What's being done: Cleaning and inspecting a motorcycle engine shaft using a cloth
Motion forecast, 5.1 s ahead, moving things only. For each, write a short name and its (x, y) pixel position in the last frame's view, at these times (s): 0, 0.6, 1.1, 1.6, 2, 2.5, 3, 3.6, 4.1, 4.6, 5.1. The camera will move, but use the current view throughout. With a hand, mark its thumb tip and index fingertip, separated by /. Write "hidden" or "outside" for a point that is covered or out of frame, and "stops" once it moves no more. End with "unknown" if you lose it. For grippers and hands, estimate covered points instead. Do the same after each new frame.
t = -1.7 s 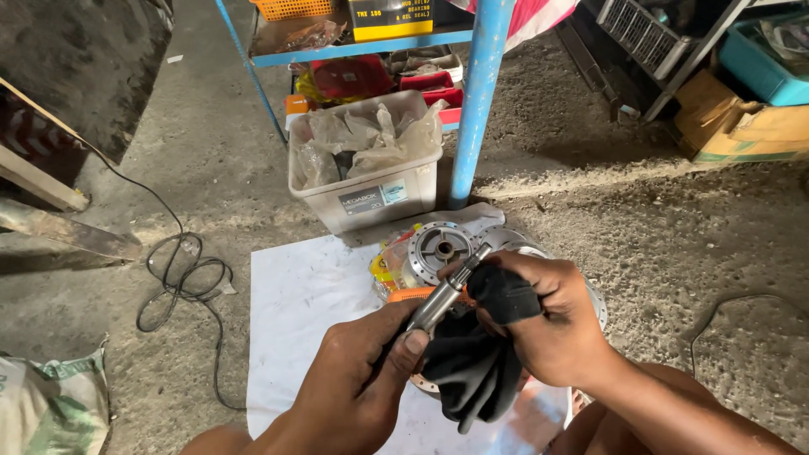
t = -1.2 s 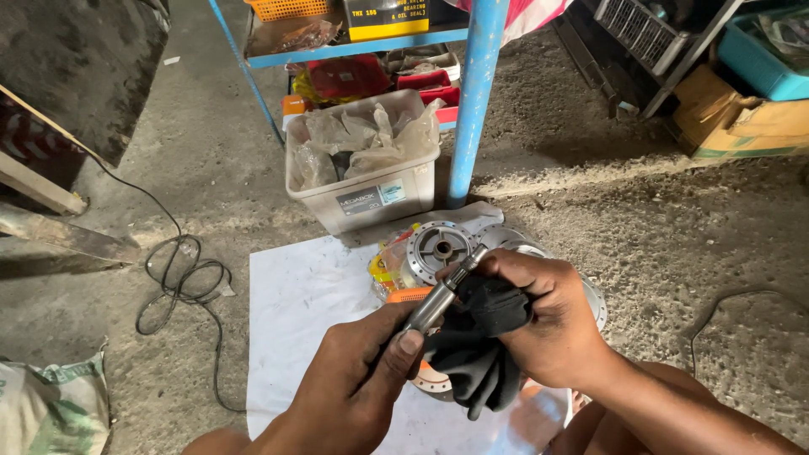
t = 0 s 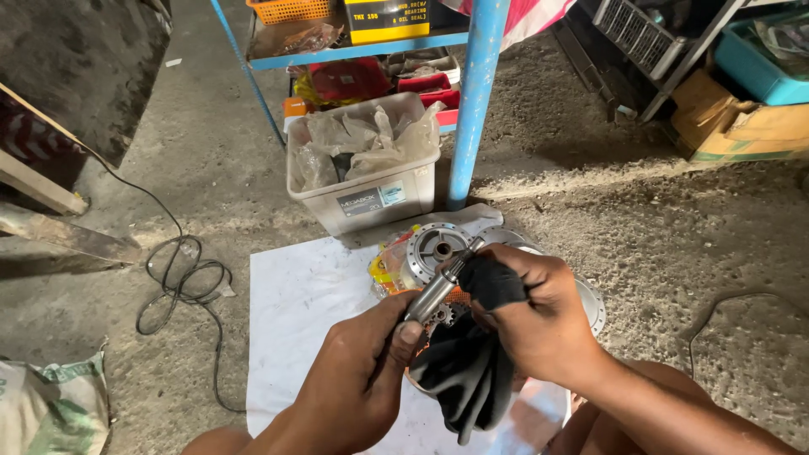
left hand: (415, 325)/(436, 307) (408, 323)/(435, 314) (419, 335)/(435, 297) (418, 332)/(428, 293) (415, 329)/(426, 297) (412, 320)/(427, 298) (409, 317)/(440, 316) (417, 328)/(439, 319) (420, 336)/(440, 318) (415, 331)/(437, 318) (406, 321)/(422, 361)
right hand: (477, 278)/(477, 307) (470, 310)/(462, 302) (470, 314)/(472, 315) (462, 302)/(464, 306) (469, 293)/(471, 313) (468, 270)/(467, 304) (469, 304)/(462, 307) (461, 312)/(472, 315) (460, 324)/(479, 326) (473, 303)/(475, 322) (467, 305)/(462, 313)

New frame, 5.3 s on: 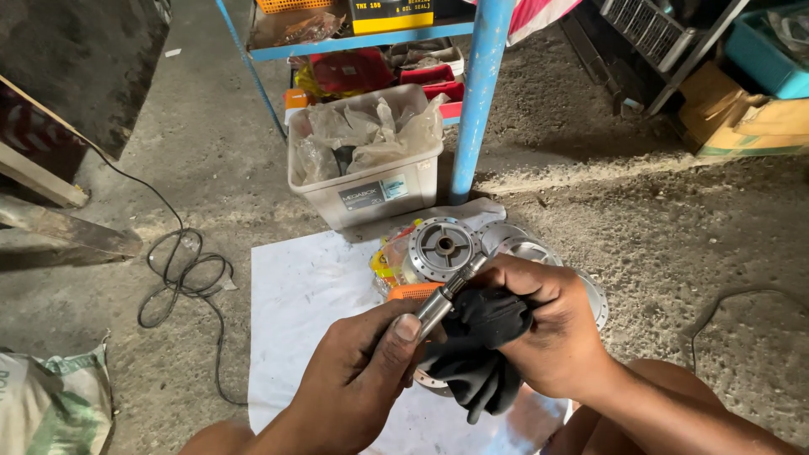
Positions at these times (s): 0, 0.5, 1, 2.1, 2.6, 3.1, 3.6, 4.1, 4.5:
left hand: (412, 323)/(429, 356) (420, 336)/(436, 333) (418, 335)/(438, 329) (420, 340)/(446, 313) (423, 339)/(447, 314) (420, 337)/(446, 317) (430, 333)/(445, 332) (422, 324)/(447, 332) (432, 340)/(452, 328)
right hand: (461, 320)/(471, 318) (471, 305)/(479, 328) (475, 296)/(477, 322) (474, 326)/(489, 326) (475, 327)/(484, 324) (472, 315)/(474, 323) (480, 290)/(482, 324) (464, 321)/(467, 316) (467, 324)/(487, 328)

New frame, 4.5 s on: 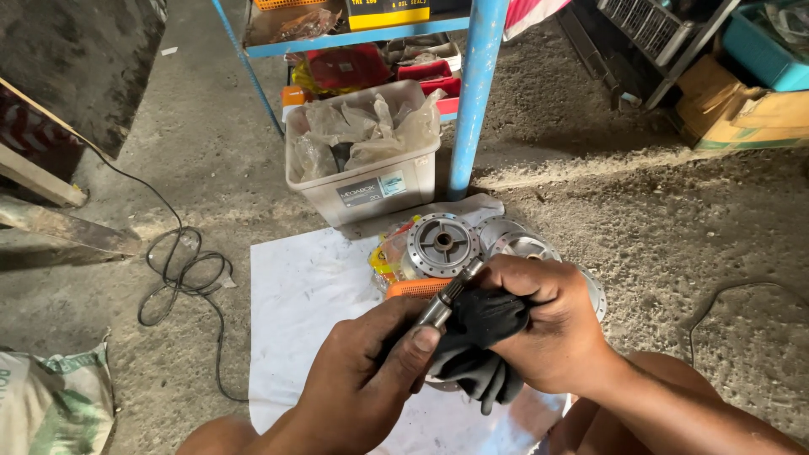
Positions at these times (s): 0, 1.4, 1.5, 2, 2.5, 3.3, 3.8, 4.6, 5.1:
left hand: (427, 336)/(448, 324) (419, 325)/(446, 320) (415, 320)/(440, 336) (412, 320)/(441, 332) (425, 330)/(434, 318) (425, 333)/(430, 315) (419, 325)/(427, 324) (421, 333)/(437, 323) (424, 337)/(442, 322)
right hand: (462, 320)/(482, 324) (475, 284)/(477, 317) (471, 285)/(473, 316) (451, 316)/(462, 316) (457, 314)/(478, 324) (466, 298)/(470, 319) (465, 285)/(464, 313) (454, 318)/(445, 311) (464, 303)/(473, 326)

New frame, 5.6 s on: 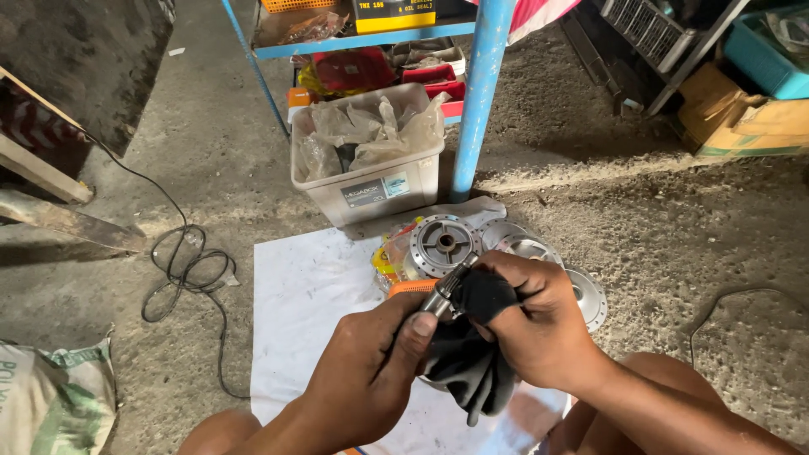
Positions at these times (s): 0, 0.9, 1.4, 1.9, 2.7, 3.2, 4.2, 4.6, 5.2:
splined steel engine shaft: (431, 308) (419, 326) (419, 333) (420, 332) (421, 327) (424, 338) (425, 349) (425, 353) (426, 359)
black cloth: (474, 340) (500, 328) (492, 348) (491, 352) (495, 358) (494, 354) (488, 356) stops
left hand: (426, 321)/(446, 315) (427, 347)/(426, 325) (414, 355)/(413, 316) (410, 336)/(404, 321) (393, 329)/(404, 315) (406, 355)/(410, 327) (410, 370)/(405, 348) (419, 378)/(407, 359) (418, 380)/(402, 379)
right hand: (474, 289)/(476, 318) (488, 346)/(474, 274) (478, 354)/(476, 299) (483, 340)/(493, 319) (482, 343)/(479, 306) (489, 360)/(482, 318) (480, 375)/(476, 324) (470, 380)/(474, 322) (464, 398)/(469, 329)

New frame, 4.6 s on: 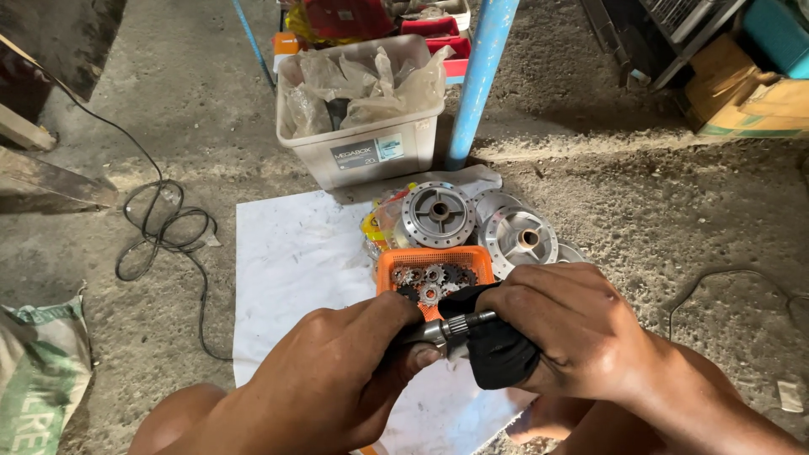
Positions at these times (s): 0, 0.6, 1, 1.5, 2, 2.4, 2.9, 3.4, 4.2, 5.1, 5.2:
splined steel engine shaft: (429, 334) (429, 340) (422, 331) (418, 320) (419, 304) (424, 294) (423, 309) (429, 298) (445, 283) (458, 264) (464, 267)
black cloth: (497, 341) (495, 346) (497, 345) (489, 347) (504, 351) (499, 317) (494, 319) (488, 322) (483, 331) (489, 316) (493, 314)
left hand: (422, 360)/(409, 340) (420, 362)/(402, 360) (424, 348)/(396, 340) (400, 317)/(402, 308) (415, 312)/(404, 297) (432, 321)/(432, 294) (432, 326)/(442, 281) (432, 325)/(457, 262) (429, 331)/(438, 261) (440, 321)/(452, 295) (436, 315)/(459, 303)
right hand: (476, 364)/(483, 303) (469, 383)/(478, 310) (486, 358)/(483, 305) (486, 362)/(472, 308) (512, 330)/(485, 288) (477, 304)/(471, 268) (470, 310)/(463, 277) (464, 316)/(453, 286) (486, 320)/(477, 319) (487, 293)/(484, 280) (491, 303)/(470, 265)

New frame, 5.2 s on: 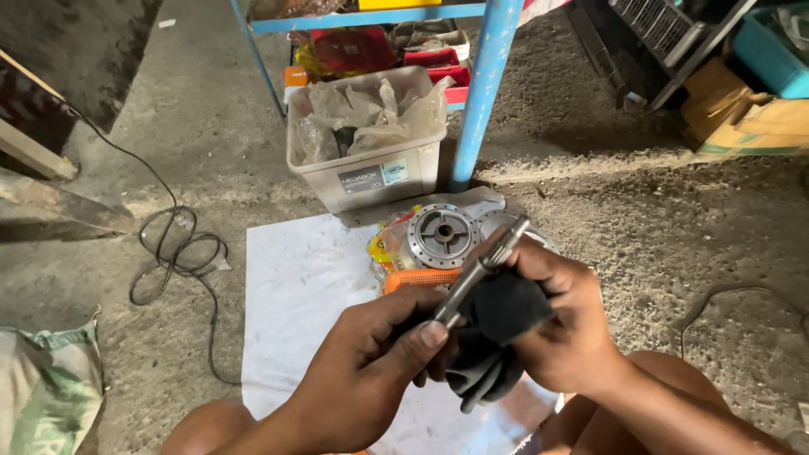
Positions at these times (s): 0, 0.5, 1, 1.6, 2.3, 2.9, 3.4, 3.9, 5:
splined steel engine shaft: (466, 286) (464, 306) (472, 311) (469, 311) (461, 314) (457, 279) (491, 262) (499, 263) (461, 231)
black cloth: (496, 331) (492, 347) (504, 357) (508, 346) (501, 365) (484, 353) (501, 316) (507, 318) (483, 356)
left hand: (440, 333)/(462, 320) (443, 341)/(462, 337) (449, 357)/(450, 328) (443, 337)/(472, 349) (451, 341)/(458, 332) (427, 309)/(451, 312) (462, 360)/(466, 318) (461, 350)/(468, 343) (449, 338)/(466, 319)
right hand: (493, 320)/(472, 284) (475, 337)/(466, 302) (514, 313)/(466, 317) (513, 290)/(497, 308) (498, 311)/(467, 318) (468, 322)/(443, 282) (515, 285)/(479, 251) (510, 293)/(516, 322) (470, 326)/(438, 291)

